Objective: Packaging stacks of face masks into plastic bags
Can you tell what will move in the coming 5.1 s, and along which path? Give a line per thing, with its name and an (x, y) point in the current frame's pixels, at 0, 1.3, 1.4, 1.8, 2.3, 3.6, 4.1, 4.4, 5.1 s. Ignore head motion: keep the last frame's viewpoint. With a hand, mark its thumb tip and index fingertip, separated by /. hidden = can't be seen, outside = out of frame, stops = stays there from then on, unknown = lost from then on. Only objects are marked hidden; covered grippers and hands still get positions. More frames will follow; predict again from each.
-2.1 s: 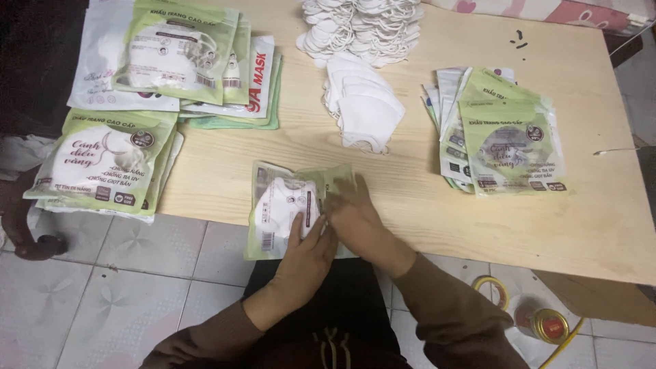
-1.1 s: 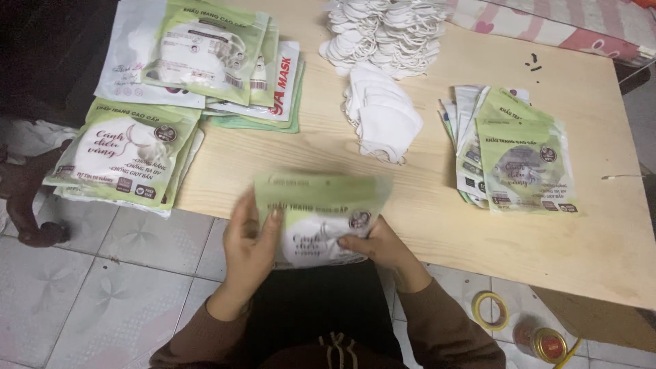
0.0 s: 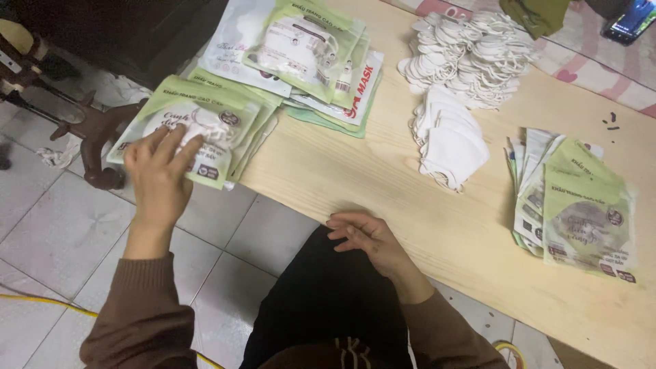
green plastic bag of face masks: (187, 131) (207, 108) stops
small stack of white face masks: (459, 158) (449, 149) (447, 151) (440, 151) (427, 160) (426, 165) (424, 168) (424, 169) (415, 167)
white folded face mask: hidden hidden hidden hidden hidden hidden hidden (457, 137) (481, 143)
left hand: (189, 156)/(199, 141) (426, 147)/(430, 130) (434, 135)/(435, 122) (416, 129)/(417, 121) (427, 140)/(427, 137) (419, 132)/(424, 132) (420, 138)/(424, 138) (418, 139)/(420, 139) (409, 136)/(411, 137)
right hand: (347, 228)/(334, 218) (450, 151)/(470, 136) (450, 153)/(469, 139) (460, 149)/(465, 145) (450, 152)/(454, 145) (463, 152)/(467, 148) (448, 153)/(449, 151) (459, 152)/(484, 135) (508, 144)/(519, 146)

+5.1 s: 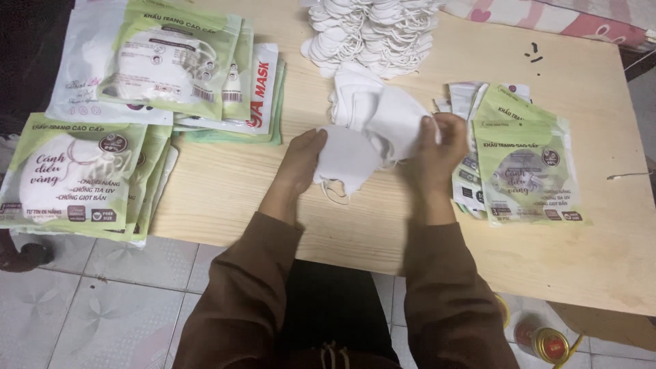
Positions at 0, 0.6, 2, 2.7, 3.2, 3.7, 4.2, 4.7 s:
white folded face mask: (400, 123) (361, 154) hidden hidden hidden hidden hidden hidden
white folded face mask: hidden hidden (380, 119) (377, 118) (397, 130) (359, 157) (360, 151) (355, 155)
left hand: (326, 132)/(332, 130) (325, 132)/(334, 129) (340, 137)/(342, 134) (339, 139)/(342, 136) (337, 138)/(339, 134) (327, 132)/(334, 131) (327, 130)/(329, 126) (336, 130)/(338, 125)
right hand: (426, 118)/(437, 117) (385, 139)/(386, 131) (375, 144)/(374, 139) (393, 130)/(403, 123) (420, 122)/(431, 115) (378, 146)/(380, 138) (388, 136)/(394, 130) (370, 145)/(377, 138)

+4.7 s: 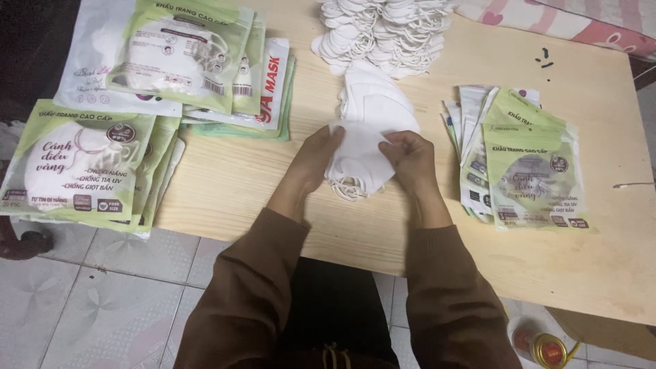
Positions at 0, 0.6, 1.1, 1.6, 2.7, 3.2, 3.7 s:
small stack of white face masks: (358, 161) (360, 159) (354, 158) (352, 147) (320, 123) (333, 134) (350, 156)
white folded face mask: (387, 111) (387, 116) (376, 143) (359, 139) hidden hidden hidden
white folded face mask: hidden hidden hidden hidden (384, 142) (419, 112) (379, 157)
left hand: (345, 129)/(347, 124) (347, 140)/(342, 127) (343, 131)/(342, 124) (335, 128)/(333, 123) (297, 115)/(301, 106) (313, 120)/(311, 109) (336, 129)/(340, 119)
right hand: (379, 145)/(386, 138) (413, 126)/(420, 119) (402, 131)/(404, 132) (398, 129)/(398, 125) (386, 148)/(410, 123) (441, 120)/(453, 114) (395, 143)/(399, 133)

